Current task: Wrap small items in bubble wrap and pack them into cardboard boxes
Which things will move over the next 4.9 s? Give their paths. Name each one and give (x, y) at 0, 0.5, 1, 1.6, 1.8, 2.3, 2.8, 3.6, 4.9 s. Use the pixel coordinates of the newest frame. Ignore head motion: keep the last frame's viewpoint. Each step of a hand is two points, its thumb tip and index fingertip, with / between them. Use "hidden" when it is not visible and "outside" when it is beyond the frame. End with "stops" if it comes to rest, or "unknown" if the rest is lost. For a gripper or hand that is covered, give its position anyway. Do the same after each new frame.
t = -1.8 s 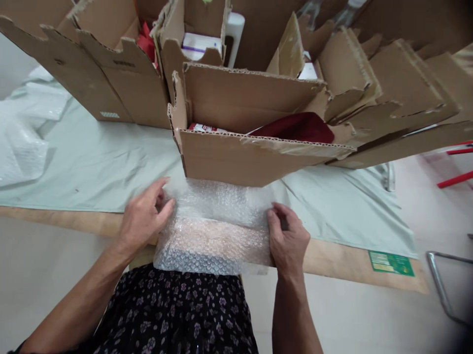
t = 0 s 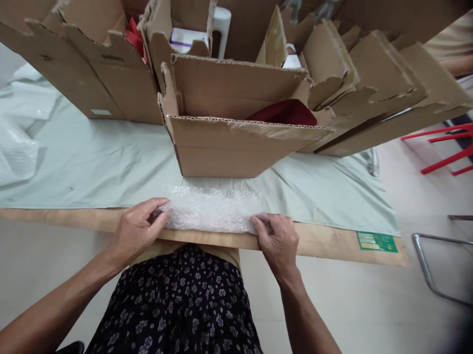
wide bubble wrap sheet: (211, 209) (214, 207) (200, 213) (170, 208) (163, 205) (157, 198) (158, 205) (160, 201) hidden
cardboard box with red snack pouch: (240, 120) (240, 120) (240, 120) (240, 120) (240, 120) (240, 120) (240, 120) (240, 120) (244, 130)
left hand: (168, 210)/(170, 205) (172, 201)/(169, 187) (147, 189)/(149, 186) (168, 220)/(179, 212) (156, 233)/(159, 198) (156, 221)/(161, 215) (149, 228)/(153, 220) (147, 225)/(145, 208) (184, 162)/(194, 156)
right hand: (255, 216)/(256, 221) (251, 203)/(260, 192) (237, 231)/(236, 220) (194, 239)/(182, 225) (178, 227)/(172, 217) (177, 221)/(165, 207) (171, 216)/(166, 218) (175, 211)/(165, 208) unknown

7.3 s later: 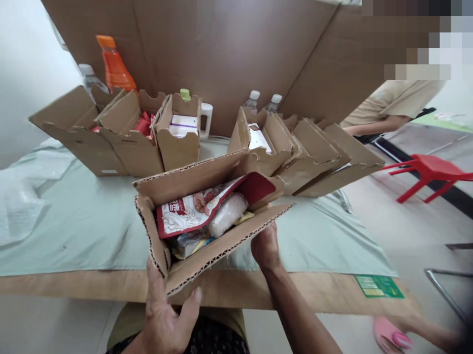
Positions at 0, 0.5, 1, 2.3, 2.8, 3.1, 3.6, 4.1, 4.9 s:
wide bubble wrap sheet: (228, 213) (220, 190) (225, 184) hidden (233, 174) (231, 172) hidden hidden hidden
cardboard box with red snack pouch: (211, 221) (199, 193) (213, 190) hidden (233, 180) (230, 177) (229, 156) (228, 147) (222, 134)
left hand: (192, 279)/(158, 248) (216, 286)/(186, 248) (239, 298)/(214, 253) (198, 250)/(181, 221) (207, 227)/(199, 200) (205, 223)/(196, 198) (209, 187)/(205, 175) (202, 182)/(201, 173) (202, 208)/(201, 190)
right hand: (264, 219)/(254, 200) (246, 172)/(235, 158) unknown

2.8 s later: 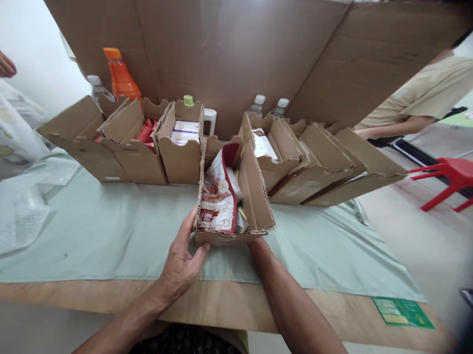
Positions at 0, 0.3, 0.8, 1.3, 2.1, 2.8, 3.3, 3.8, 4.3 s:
cardboard box with red snack pouch: (231, 195) (231, 192) (230, 167) (228, 157) (222, 145) stops
cardboard box with white and purple packs: (182, 141) (182, 141) (182, 141) (182, 141) (182, 141) (182, 141) (174, 147) (226, 210) (223, 194)
left hand: (206, 240)/(198, 211) (204, 235)/(196, 209) (209, 196)/(206, 183) (203, 191)/(202, 180) (202, 217)/(203, 198) (174, 203)/(179, 196) (152, 185)/(156, 182) (165, 197)/(166, 196) (168, 200)/(170, 197)

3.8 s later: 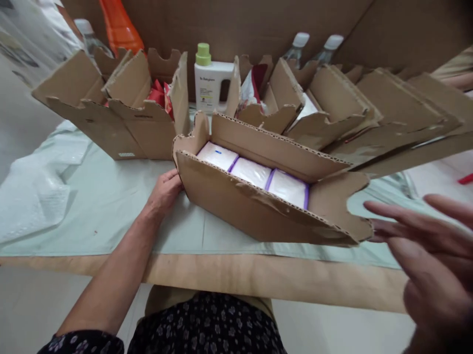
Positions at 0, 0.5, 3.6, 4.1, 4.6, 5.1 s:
cardboard box with white and purple packs: (259, 187) (257, 169) (254, 161) stops
long bubble wrap strip: hidden hidden (11, 188) (14, 197) (35, 217) (162, 246)
left hand: (190, 174)/(189, 173) (195, 177)/(195, 174) outside outside outside (159, 255)/(168, 238)
right hand: (383, 238)/(420, 196) (281, 208)/(288, 205) unknown

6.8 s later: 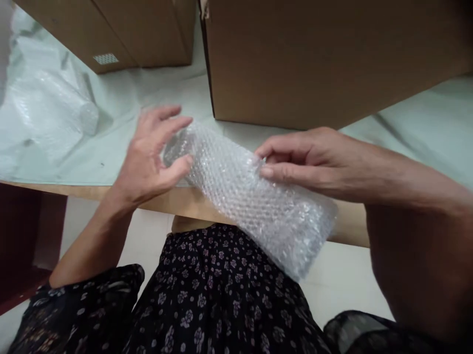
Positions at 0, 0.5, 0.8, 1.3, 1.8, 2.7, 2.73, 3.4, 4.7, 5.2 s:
long bubble wrap strip: (248, 192) (258, 191) (279, 192) (275, 176) (282, 174) (279, 174) (277, 175) (317, 239) (195, 156) (196, 162)
left hand: (188, 156)/(191, 123) (191, 151)/(191, 126) (188, 155)/(186, 129) (198, 161)/(190, 121) (223, 188)/(230, 155) (195, 150)/(200, 134) (198, 149)/(205, 133) (147, 100)/(147, 99) (183, 196)/(179, 176) (182, 215)/(185, 197)
right hand: (260, 166)/(259, 173) (330, 216)/(329, 195) (395, 214)/(380, 198) (400, 164)/(409, 136) (347, 201)/(360, 167) (384, 181)/(385, 164) (377, 178)/(378, 164) unknown

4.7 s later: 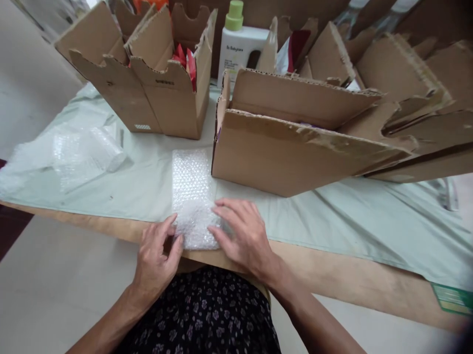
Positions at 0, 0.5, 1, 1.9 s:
left hand: (178, 233)/(179, 216) (170, 253)/(179, 234) (168, 246)/(183, 239) (182, 261)/(165, 216)
right hand: (208, 225)/(207, 211) (200, 252)/(195, 234) (200, 245)/(202, 236) (203, 209)/(200, 214)

